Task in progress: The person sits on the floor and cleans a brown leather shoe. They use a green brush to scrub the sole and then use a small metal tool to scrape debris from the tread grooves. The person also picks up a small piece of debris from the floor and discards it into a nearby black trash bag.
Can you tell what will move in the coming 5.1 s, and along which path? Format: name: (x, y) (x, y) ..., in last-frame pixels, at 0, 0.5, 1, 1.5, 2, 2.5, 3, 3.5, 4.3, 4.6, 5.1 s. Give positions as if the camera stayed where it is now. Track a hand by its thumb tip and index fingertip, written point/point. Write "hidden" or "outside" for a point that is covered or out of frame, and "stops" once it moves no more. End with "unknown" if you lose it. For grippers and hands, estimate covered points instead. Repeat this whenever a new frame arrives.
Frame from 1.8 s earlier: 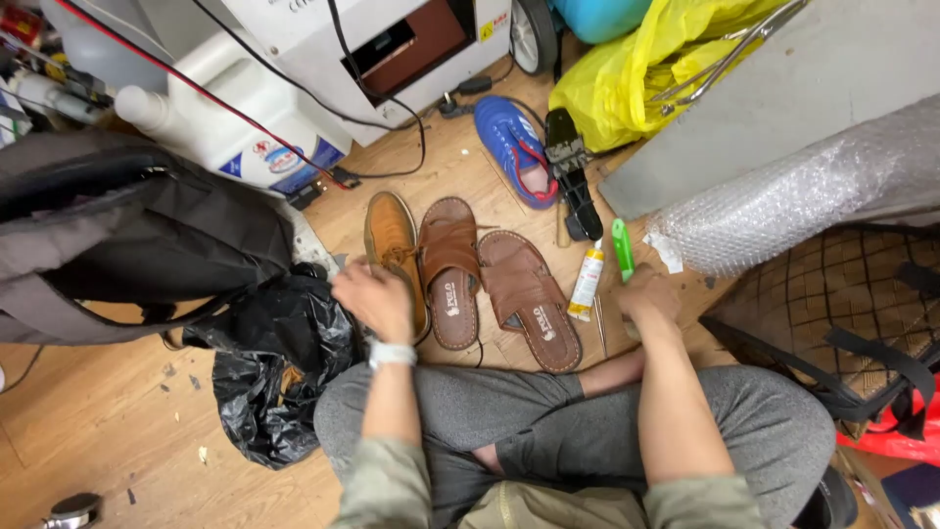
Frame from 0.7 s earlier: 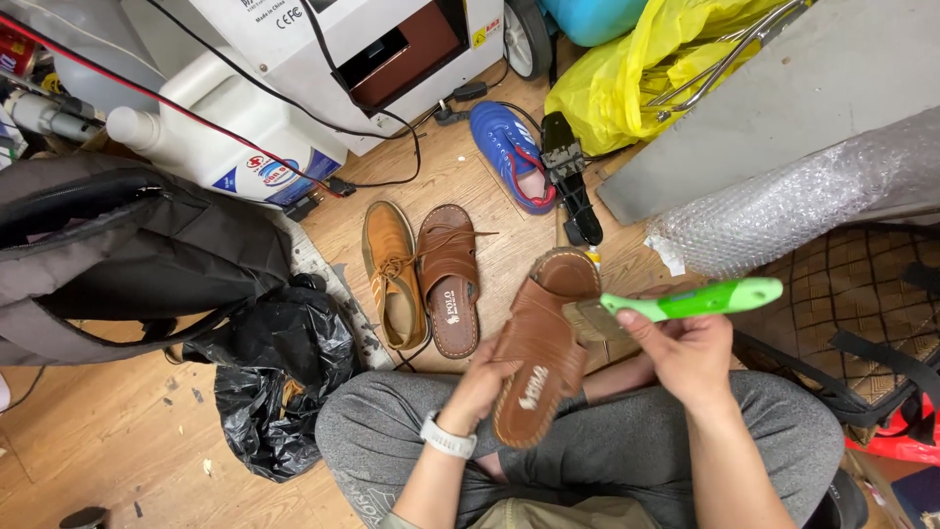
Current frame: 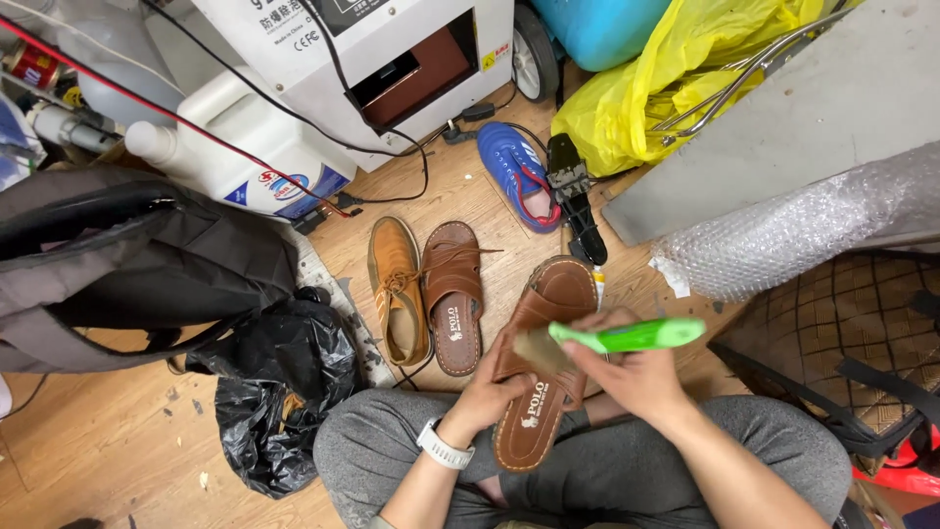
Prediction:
brown leather slide sandal: (543, 363) (527, 361) (535, 369) (523, 345) (516, 346) (515, 355) (501, 358) (493, 360) (461, 350) stops
green-handled brush: (609, 339) (639, 263) (639, 249) (587, 302) (650, 306) (647, 287) (567, 355) (595, 298) (541, 297) (526, 301) (532, 321)
left hand: (532, 383)/(516, 326) (515, 372)/(494, 318) (519, 385)/(510, 325) (521, 367)/(489, 308) (508, 363)/(497, 326) (495, 360)/(507, 339) (477, 346)/(530, 353) (491, 336)/(536, 359) (411, 357)/(503, 331) (425, 358)/(500, 331) (427, 354)/(493, 331)
right hand: (573, 351)/(579, 340) (605, 293)/(623, 291) (624, 271)/(641, 274) (558, 347)/(575, 340) (597, 364)/(605, 354) (633, 305)/(671, 292) (537, 410)/(544, 392) (590, 295)/(603, 301) (554, 336)/(557, 323) (532, 311)/(537, 299) (571, 259)/(602, 221)

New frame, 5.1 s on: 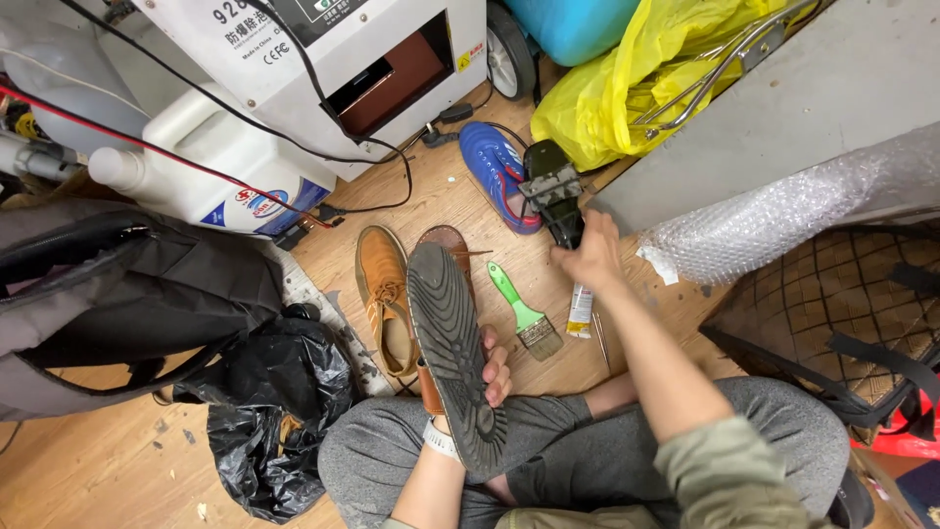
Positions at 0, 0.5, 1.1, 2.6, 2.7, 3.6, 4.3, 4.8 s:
brown leather slide sandal: (454, 360) (457, 367) (460, 344) (484, 345) (480, 344) (454, 332) (494, 341) (491, 352)
green-handled brush: (523, 312) (523, 312) (502, 305) (533, 417) (543, 343) (594, 285) (566, 347) (598, 315)
black sandal: (554, 193) (482, 234) stops
left hand: (420, 363)/(483, 334) (430, 373)/(487, 341) (429, 336)/(474, 311) (433, 331)/(495, 311) (431, 327)/(487, 307) (399, 339)/(465, 308) (447, 332)/(495, 312) (448, 335)/(496, 317)
right hand: (556, 255)/(583, 214) (490, 288)/(512, 240) (527, 325)/(541, 289) (535, 337)/(520, 324) (529, 317)/(523, 310) (555, 267)/(544, 259) (511, 338)/(502, 318) (533, 284)/(534, 267)

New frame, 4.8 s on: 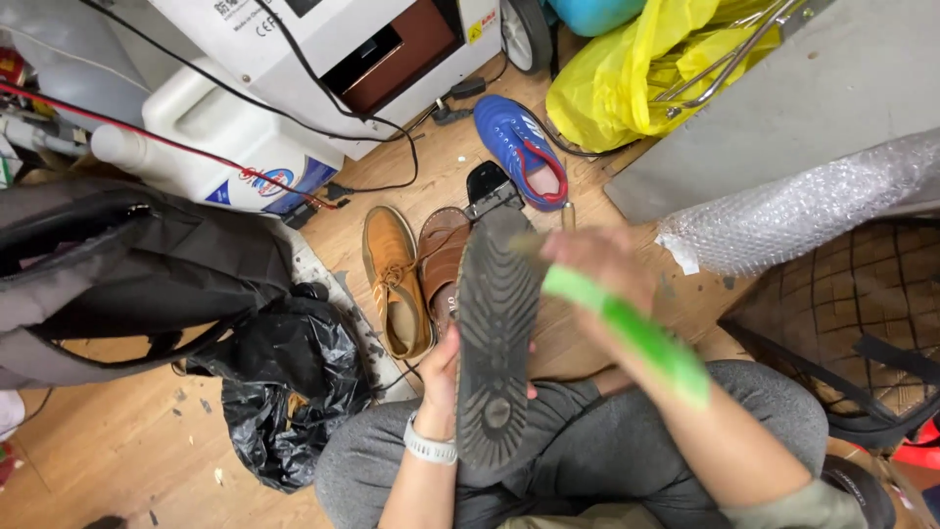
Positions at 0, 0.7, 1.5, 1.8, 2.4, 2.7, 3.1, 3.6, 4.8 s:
brown leather slide sandal: (495, 338) (486, 319) (452, 303) (427, 307) (409, 307) (420, 311) (423, 313) (436, 324) (509, 312)
green-handled brush: (614, 314) (584, 344) (583, 319) (563, 336) (507, 310) stops
short wooden-handled awl: (568, 217) (568, 217) (568, 217) (568, 217) (568, 217) (562, 215) (501, 294) (530, 267) hidden
left hand: (452, 318)/(503, 302) (459, 322)/(477, 294) (418, 323)/(433, 294) (395, 325)/(427, 293) (365, 322)/(401, 283) (367, 331)/(422, 274) (372, 331)/(425, 277) (386, 326)/(442, 287) (347, 409)/(362, 371)
right hand: (544, 272)/(546, 255) (507, 344)/(519, 327) (522, 344)/(531, 330) (504, 375)/(508, 356) (541, 274)/(559, 274) (557, 227)/(580, 220) (532, 296)/(517, 301) (553, 288)/(537, 266) (534, 391)/(491, 316)

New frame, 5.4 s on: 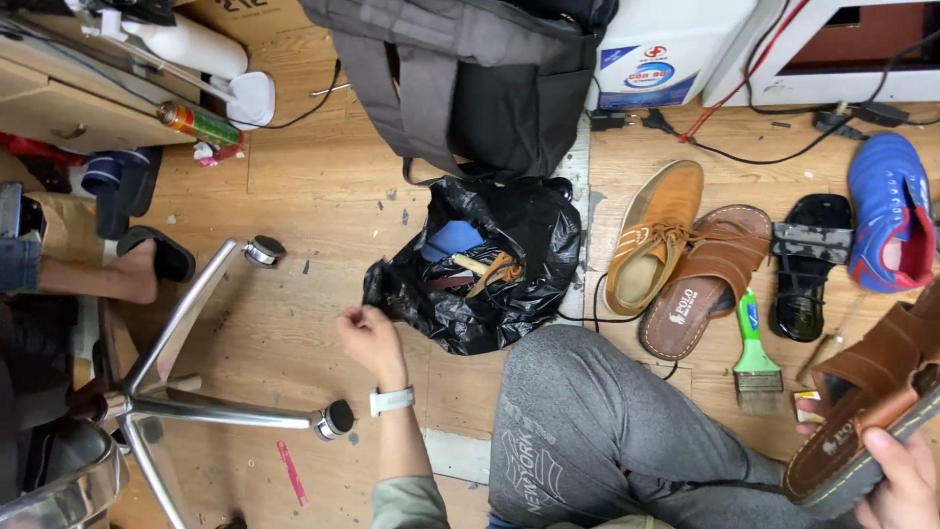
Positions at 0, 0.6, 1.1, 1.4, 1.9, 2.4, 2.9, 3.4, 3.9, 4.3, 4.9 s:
brown leather slide sandal: (878, 397) (895, 415) (860, 414) (873, 423) (890, 424) (890, 376) (910, 340) (893, 344) (834, 352) (839, 354) (837, 360)
long metal pick with pale wooden handle: (467, 264) (459, 272) (452, 267) (455, 272) (412, 276) (601, 283) (845, 366) outside outside outside outside
left hand: (475, 269)/(451, 272) (447, 252)/(463, 268) (465, 275)/(459, 284) (475, 271)/(454, 293) (443, 283)/(443, 286) (645, 280)/(647, 272) (892, 395)/(908, 353) (888, 353)/(921, 303) (817, 350)/(853, 265) (817, 359)/(864, 280) (835, 360)/(866, 280)
right hand: (792, 419)/(789, 353) (863, 463)/(869, 411) (828, 462)/(856, 391) (836, 473)/(900, 397) (832, 481)/outside (806, 430)/outside (828, 423)/outside outside outside outside outside

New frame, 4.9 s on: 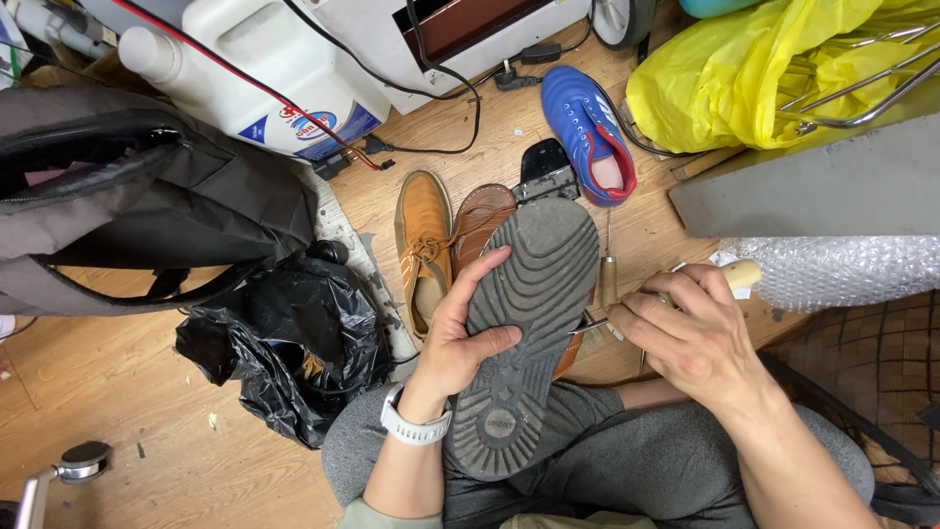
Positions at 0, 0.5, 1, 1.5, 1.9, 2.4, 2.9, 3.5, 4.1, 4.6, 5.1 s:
brown leather slide sandal: (524, 335) (538, 337) (532, 329) (554, 300) (546, 297) (532, 291) (521, 288) (518, 283) (518, 288) (516, 287) (522, 296)
long metal pick with pale wooden handle: (664, 300) (664, 300) (693, 281) (608, 325) (609, 332) (604, 328) (602, 337) (585, 340) (581, 345) (584, 339) (598, 339)
left hand: (527, 334)/(509, 254) (526, 311)/(502, 233) (514, 311)/(507, 266) (536, 345)/(519, 300) (528, 345)/(496, 290) (518, 345)/(471, 288) (501, 335)/(458, 281) (491, 331)/(475, 279) (495, 335)/(466, 282) (500, 338)/(466, 284) (504, 341)/(466, 287)
right hand: (635, 310)/(613, 318) (620, 318)/(606, 320) (712, 277)/(696, 288) (619, 345)/(615, 316) (620, 349)/(599, 303) (614, 354)/(594, 306) (609, 360)/(624, 322) (589, 357)/(607, 344) (585, 365)/(603, 348) (585, 357)/(603, 348) (590, 344)/(604, 354)

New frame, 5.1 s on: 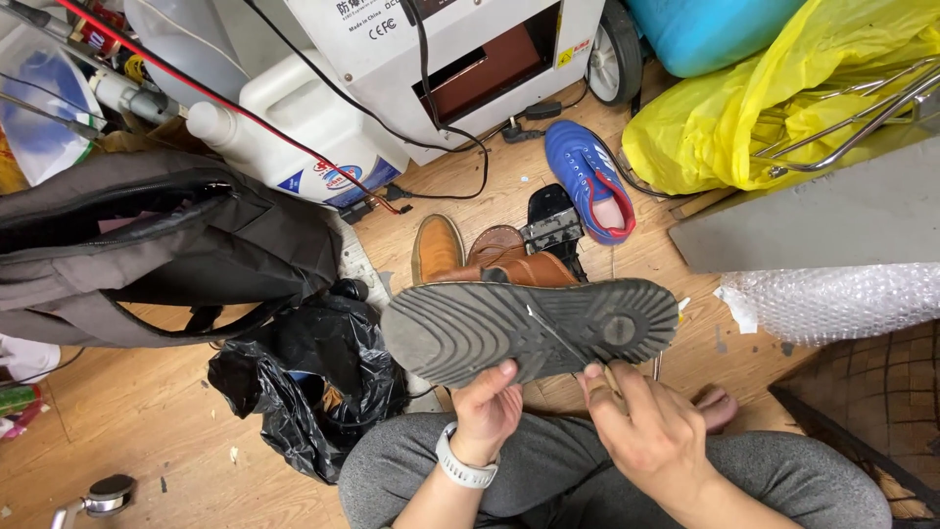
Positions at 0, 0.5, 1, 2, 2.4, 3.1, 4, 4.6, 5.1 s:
brown leather slide sandal: (529, 329) (513, 323) (532, 331) (516, 324) (509, 319) (504, 316) (494, 334) (479, 331) (485, 336)
long metal pick with pale wooden handle: (599, 369) (585, 372) (601, 366) (594, 369) (581, 373) (569, 376) (587, 378) (567, 384) (598, 378)
left hand: (513, 373)/(476, 321) (497, 367)/(454, 316) (518, 374)/(481, 321) (497, 365)/(462, 315) (490, 359)/(448, 309) (493, 359)/(464, 317) (478, 371)/(439, 321) (457, 358)/(432, 314) (454, 357)/(440, 317)
right hand: (593, 374)/(605, 382) (591, 386)/(603, 388) (597, 370)/(605, 378) (593, 375)/(605, 386) (587, 387)/(600, 380) (568, 391)/(579, 372) (595, 387)/(602, 381) (576, 401)/(582, 384) (596, 382)/(598, 357)

